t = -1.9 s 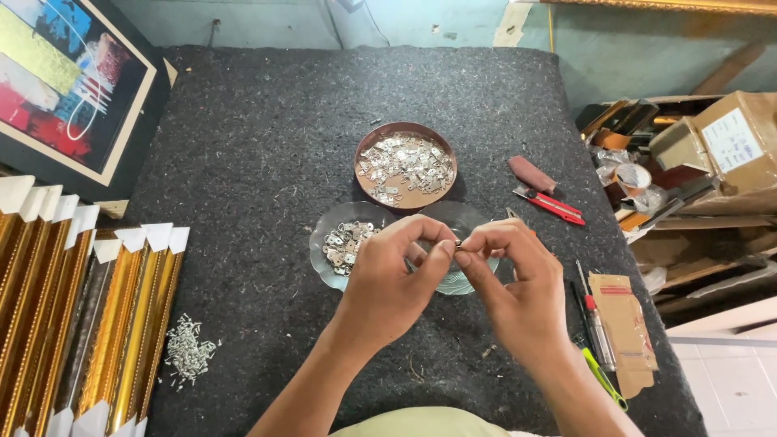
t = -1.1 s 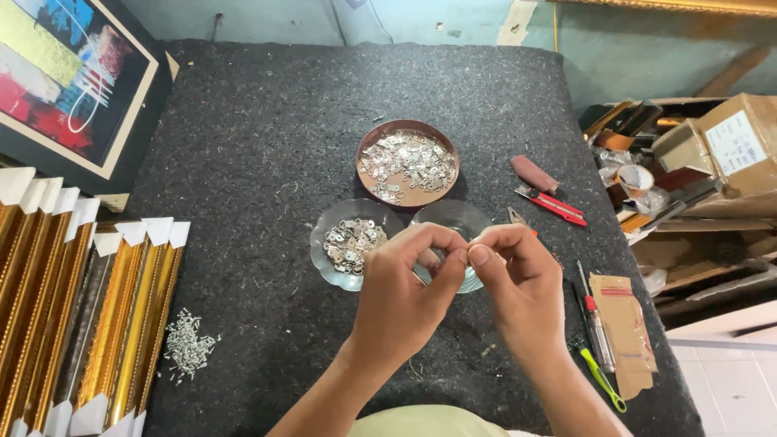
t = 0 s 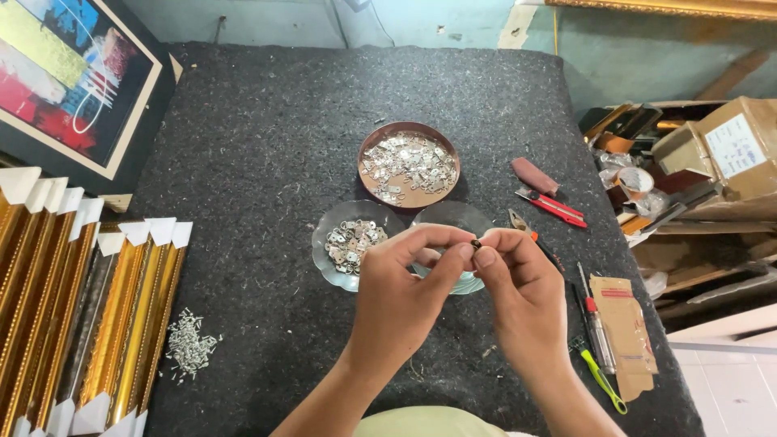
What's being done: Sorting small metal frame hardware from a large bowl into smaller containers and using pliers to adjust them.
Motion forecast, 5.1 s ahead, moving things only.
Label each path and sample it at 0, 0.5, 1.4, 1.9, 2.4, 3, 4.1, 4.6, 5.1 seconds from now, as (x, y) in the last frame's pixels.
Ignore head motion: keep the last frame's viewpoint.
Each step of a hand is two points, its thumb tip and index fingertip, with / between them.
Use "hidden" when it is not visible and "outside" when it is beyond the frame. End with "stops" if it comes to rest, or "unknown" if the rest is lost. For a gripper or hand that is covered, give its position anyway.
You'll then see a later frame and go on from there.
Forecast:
orange and black handled pliers: (532, 235) (532, 235) (532, 235) (532, 235) (532, 235) (532, 235) (511, 236) (492, 269) (492, 272)
small metal frame hanger: (475, 244) (476, 242) (461, 248) (468, 259) (461, 255) (441, 240) (451, 229) (452, 244) (447, 247)
left hand: (465, 247)/(475, 247) (468, 247)/(477, 251) (448, 246)/(449, 259) (455, 264)/(462, 275) (454, 251)/(446, 263) (439, 238)/(434, 243) (439, 224)/(419, 222) (437, 240)/(425, 233) (436, 243)/(411, 239)
right hand: (481, 250)/(476, 253) (485, 246)/(474, 251) (459, 258)/(457, 252) (475, 267)/(488, 281) (469, 262)/(470, 272) (519, 240)/(513, 247) (507, 247)/(498, 245) (494, 287)/(497, 268) (491, 289)/(504, 280)

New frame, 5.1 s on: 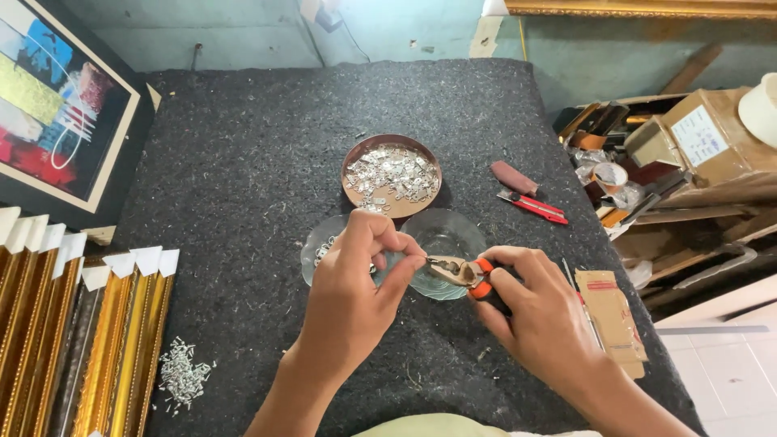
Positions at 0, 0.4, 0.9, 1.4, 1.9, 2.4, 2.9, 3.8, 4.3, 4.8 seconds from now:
orange and black handled pliers: (480, 278) (482, 277) (487, 280) (493, 271) (503, 251) (502, 240) stops
small metal frame hanger: (430, 260) (429, 256) (432, 260) (430, 255) (446, 270) (435, 257) (438, 267) stops
left hand: (419, 257)/(395, 255) (415, 258)/(394, 254) (422, 265)/(393, 258) (410, 258)/(382, 258) (437, 260)/(411, 258) (440, 249)/(421, 238) (433, 235)/(427, 222) (345, 200)/(346, 199) (351, 190)/(353, 187) (389, 173)/(392, 173)
right hand: (478, 296)/(490, 286) (478, 295)/(487, 281) (477, 291)/(492, 291) (487, 284)/(493, 284) (499, 264)/(510, 257) (480, 242)/(473, 239) (489, 236)/(484, 237) (391, 176)/(387, 171) (392, 156)/(391, 155) (400, 169)/(394, 170)

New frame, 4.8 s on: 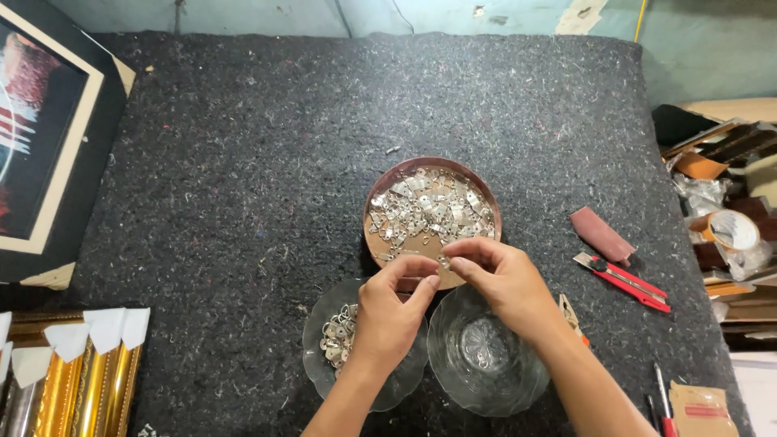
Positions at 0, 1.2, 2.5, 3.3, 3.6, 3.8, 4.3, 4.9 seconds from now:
small metal frame hanger: (443, 261) (415, 300) (416, 290) (404, 271) (384, 291) (372, 308) (386, 371) outside
left hand: (437, 277)/(440, 274) (409, 301)/(418, 302) (413, 291)/(420, 294) (399, 270)/(394, 275) (385, 297)/(389, 291) (374, 316)/(372, 302) (381, 376)/(384, 371) outside
right hand: (452, 261)/(442, 255) (424, 245)/(419, 240) (410, 231)/(419, 216) (461, 233)/(457, 230) (434, 241)/(434, 234) (437, 245)/(428, 237) (444, 304)/(450, 302) outside

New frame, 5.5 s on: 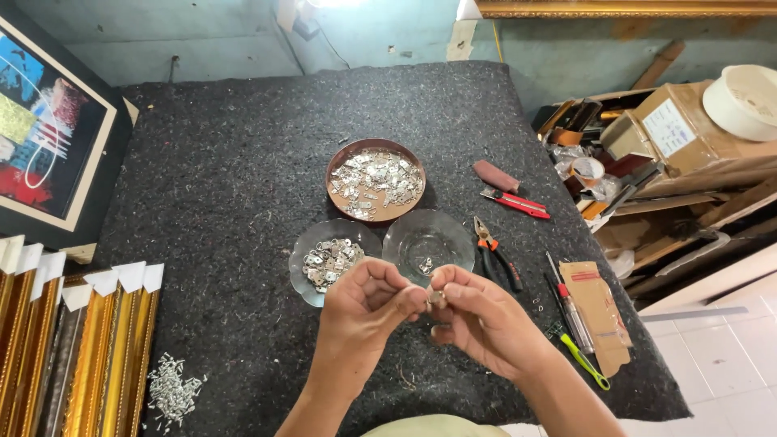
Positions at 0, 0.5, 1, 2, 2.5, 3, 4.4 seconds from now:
small metal frame hanger: (433, 296) (428, 303) (422, 302) (421, 292) (415, 301) (424, 306) (433, 296)
left hand: (421, 296)/(408, 288) (421, 302)/(409, 302) (416, 301)/(398, 301) (417, 290)/(393, 289) (409, 299)/(377, 283) (416, 306)/(386, 281) (426, 295)/(404, 284)
right hand: (445, 288)/(437, 289) (434, 304)/(450, 320) (432, 306)/(429, 313) (431, 300)/(429, 310) (434, 300)/(422, 309) (429, 303)/(426, 312) (439, 294)/(440, 304)

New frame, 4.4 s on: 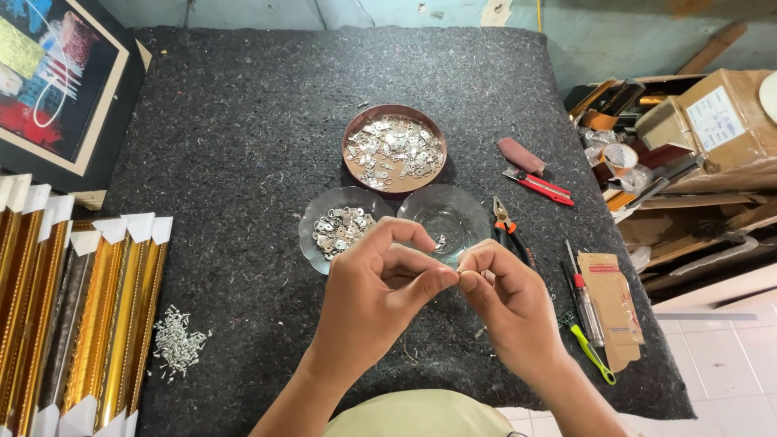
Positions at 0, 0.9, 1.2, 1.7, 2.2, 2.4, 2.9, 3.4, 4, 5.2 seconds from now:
small metal frame hanger: (459, 274) (455, 268) (449, 270) (454, 278) (462, 271) (465, 274) (460, 271) (453, 260) (453, 259) (463, 264)
left hand: (455, 272)/(430, 258) (448, 271)/(430, 247) (443, 269)/(425, 243) (448, 264)/(429, 244) (456, 287)/(463, 275) (461, 291)/(467, 279) (458, 279)/(459, 282) (454, 274)/(450, 275) (453, 264)/(445, 270) (456, 272)/(464, 258)
right hand: (465, 273)/(463, 284) (466, 266)/(467, 271) (451, 276)/(454, 268) (462, 275)/(461, 279) (469, 279)/(473, 272) (469, 278)/(472, 244) (463, 282)/(465, 264) (465, 263)/(455, 257) (469, 265)/(455, 258) (469, 276)/(475, 271)

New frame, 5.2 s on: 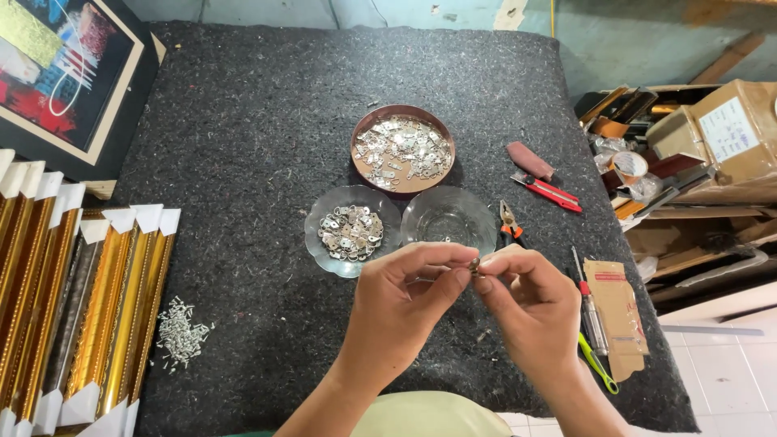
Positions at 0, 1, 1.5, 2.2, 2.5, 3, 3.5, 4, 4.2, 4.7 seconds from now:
orange and black handled pliers: (511, 231) (511, 231) (511, 231) (511, 231) (511, 231) (511, 231) (511, 231) (523, 222) (548, 217) (490, 283)
small metal frame hanger: (475, 265) (481, 270) (477, 262) (481, 269) (481, 269) (468, 262) (413, 266) (407, 272) (413, 271) (422, 273)
left hand: (468, 272)/(477, 259) (473, 276)/(430, 266) (469, 271)/(472, 263) (472, 275)/(472, 282) (470, 276)/(474, 281) (463, 272)/(463, 272) (404, 278)/(400, 289) (399, 278)/(405, 273) (405, 275)/(403, 271) (415, 273)/(415, 273)
right hand: (480, 277)/(485, 272) (488, 276)/(491, 266) (483, 273)/(477, 268) (488, 276)/(482, 282) (488, 273)/(480, 281) (478, 266)/(477, 282) (515, 271)/(527, 257) (515, 240)/(522, 249) (545, 235)/(544, 244) (497, 287)/(462, 296)

